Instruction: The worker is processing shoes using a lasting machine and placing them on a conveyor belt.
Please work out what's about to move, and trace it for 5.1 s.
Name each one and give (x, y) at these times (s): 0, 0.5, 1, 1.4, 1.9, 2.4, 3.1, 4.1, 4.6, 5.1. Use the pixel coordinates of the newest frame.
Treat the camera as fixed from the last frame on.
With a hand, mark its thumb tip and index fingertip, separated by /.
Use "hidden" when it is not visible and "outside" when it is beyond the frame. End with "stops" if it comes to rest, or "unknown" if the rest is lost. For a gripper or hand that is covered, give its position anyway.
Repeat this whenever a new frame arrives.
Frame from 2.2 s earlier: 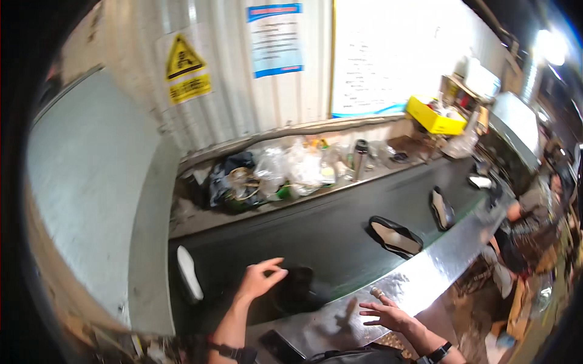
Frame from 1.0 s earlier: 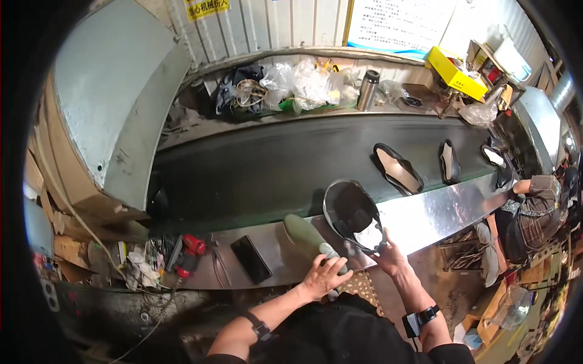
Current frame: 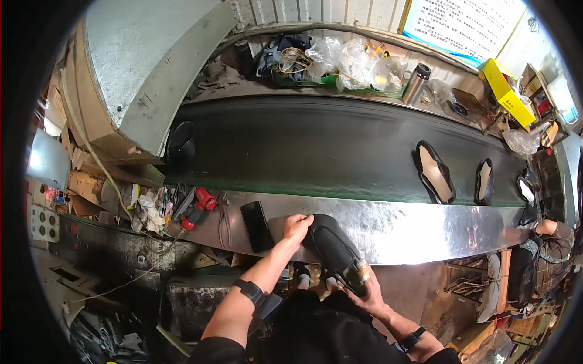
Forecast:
black leather shoe upper: (334, 248) (334, 252) (254, 286) (187, 352) (165, 363) (158, 356) stops
green shoe last with insole: (347, 268) (347, 277) (277, 328) outside outside outside outside stops
left hand: (313, 216)/(310, 219) (323, 223)/(311, 221) (213, 273)/(206, 271) (157, 361)/outside outside outside outside (219, 360)/(216, 355) (238, 353)/(227, 352) outside
right hand: (348, 289)/(360, 267) (358, 283)/(370, 250) (262, 286)/(255, 271) (184, 356)/(178, 339) outside/(160, 351) (158, 353)/(154, 342) (159, 351)/(156, 340) (194, 304)/(189, 276) (215, 281)/(215, 256) (221, 277)/(215, 261)

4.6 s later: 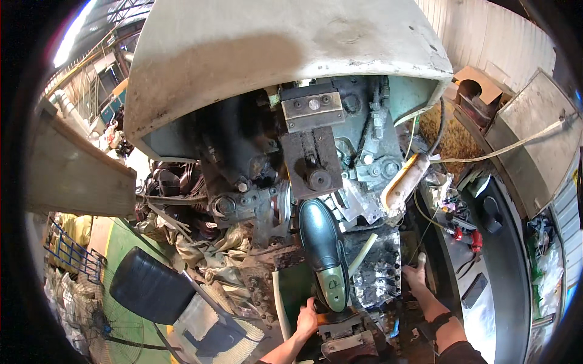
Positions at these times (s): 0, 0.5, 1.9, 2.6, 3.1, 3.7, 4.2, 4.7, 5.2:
black loafer on green last: hidden (274, 351) (499, 342) (510, 360) stops
black leather shoe upper: (492, 215) (492, 215) (492, 215) (492, 215) (501, 274) (498, 329) (494, 338) (489, 353) (466, 315)
green shoe last with insole: (481, 185) (481, 185) (481, 185) (481, 185) hidden hidden (516, 281) (500, 339) (481, 347)
left hand: (327, 314)/(312, 299) (266, 342)/(252, 328) (462, 330)/(462, 319) (476, 270)/(474, 262) (508, 270)/(503, 266) (460, 211)/(456, 198) (496, 275)/(504, 274) (456, 353)/(467, 358) (485, 304)/(479, 307)
right hand: (403, 270)/(417, 259) (407, 273)/(414, 261) (499, 351)/(501, 349) (459, 349)/(473, 343) (497, 325)/(494, 332) (485, 351)/(481, 346) (488, 353)/(488, 352) outside (459, 354)/(466, 347)

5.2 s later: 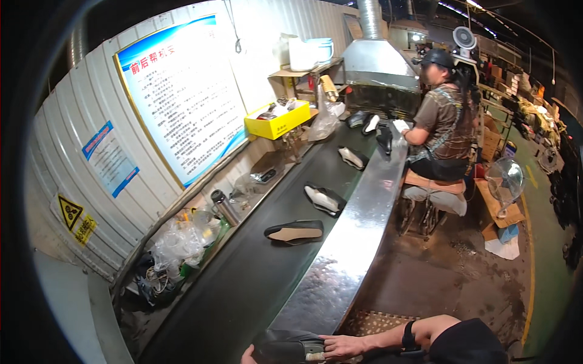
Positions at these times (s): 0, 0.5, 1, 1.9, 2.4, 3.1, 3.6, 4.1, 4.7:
black leather shoe upper: (281, 348) (288, 349) (310, 353) outside hidden hidden hidden hidden hidden
green shoe last with insole: (308, 349) (302, 348) (325, 348) outside hidden hidden hidden hidden hidden
left hand: (257, 344)/(263, 342) (254, 342)/(257, 344) (279, 346)/(272, 353) unknown
right hand: (330, 360)/(317, 358) (319, 361)/(303, 338) (347, 355)/(327, 338) outside unknown

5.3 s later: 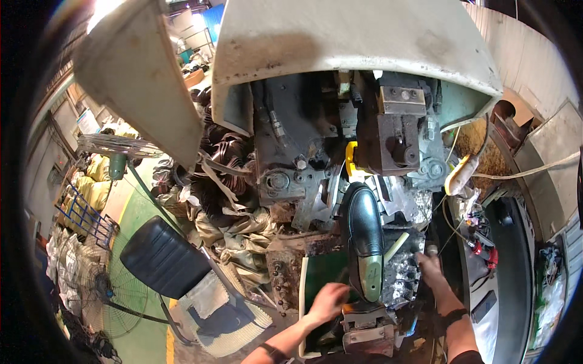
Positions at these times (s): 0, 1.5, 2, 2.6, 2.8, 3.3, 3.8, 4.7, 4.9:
black leather shoe upper: hidden (496, 332) outside hidden hidden hidden hidden hidden hidden
green shoe last with insole: hidden (492, 354) outside hidden hidden hidden hidden hidden hidden
black leather shoe upper: (363, 226) hidden hidden hidden hidden hidden hidden (451, 288) (478, 328)
green shoe last with insole: (369, 271) hidden hidden hidden hidden hidden hidden (470, 298) (491, 337)
left hand: (346, 299)/(348, 289) (461, 265)/(462, 267) (475, 326)/(471, 323) (460, 309)/(456, 304) (473, 317)/(474, 310) (482, 299)/(484, 290) (482, 296)/(482, 285) (458, 305)/(456, 294) (476, 320)/(478, 320)
right hand: (417, 255)/(421, 250) (450, 362)/(480, 336) outside outside outside outside outside (491, 346)/(499, 338) (506, 340)/(514, 321)

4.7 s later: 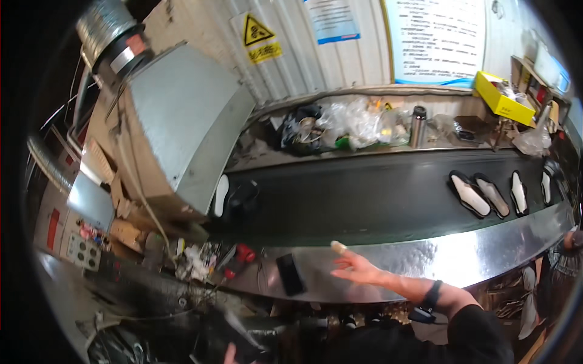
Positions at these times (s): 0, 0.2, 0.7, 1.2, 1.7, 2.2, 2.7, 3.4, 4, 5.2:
black leather shoe upper: (239, 335) (292, 307) (345, 255) (434, 197) (446, 196) stops
green shoe last with insole: (242, 330) (295, 310) (344, 260) (431, 198) (444, 196) stops
black leather shoe upper: (243, 197) (243, 197) (243, 197) (243, 197) (243, 197) (307, 219) (336, 219) (382, 245) (396, 245) (405, 252)
green shoe last with insole: (221, 196) (221, 196) (221, 196) (221, 196) (221, 196) (221, 196) hidden hidden (282, 206) (369, 266)
left hand: (241, 349)/(237, 340) (265, 331)/(274, 320) (310, 296)/(317, 296) (281, 339)/(281, 340) (267, 232)/(263, 223) (279, 195)/(281, 195) (252, 202)/(242, 201) (241, 212)/(245, 212) (266, 228)/(265, 207) (369, 256)/(368, 265)
right hand: (341, 273)/(342, 250) (314, 284)/(305, 253) (351, 228)/(352, 203) (455, 213)/(467, 200) (365, 270)/(363, 262) (346, 237)/(360, 236) (355, 237)/(363, 230) (397, 262)/(400, 255) (407, 261)/(408, 252) (442, 276)/(432, 270)

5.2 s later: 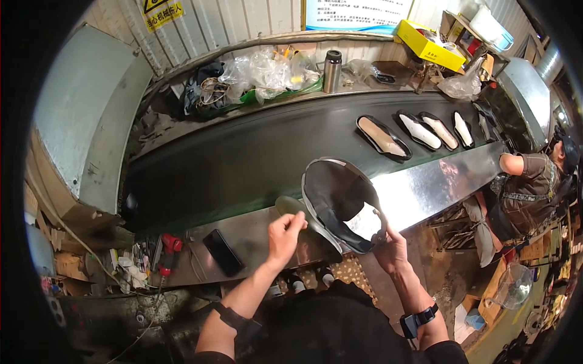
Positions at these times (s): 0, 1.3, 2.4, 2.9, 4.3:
black leather shoe upper: (342, 204) (316, 236) (236, 337) outside outside
green shoe last with insole: (305, 226) (335, 259) (285, 340) outside outside
left hand: (302, 215)/(304, 225) (310, 213)/(286, 211) (196, 317)/(197, 324) outside outside
right hand: (389, 222)/(375, 218) (341, 280)/(344, 248) (241, 315)/(234, 308) outside outside

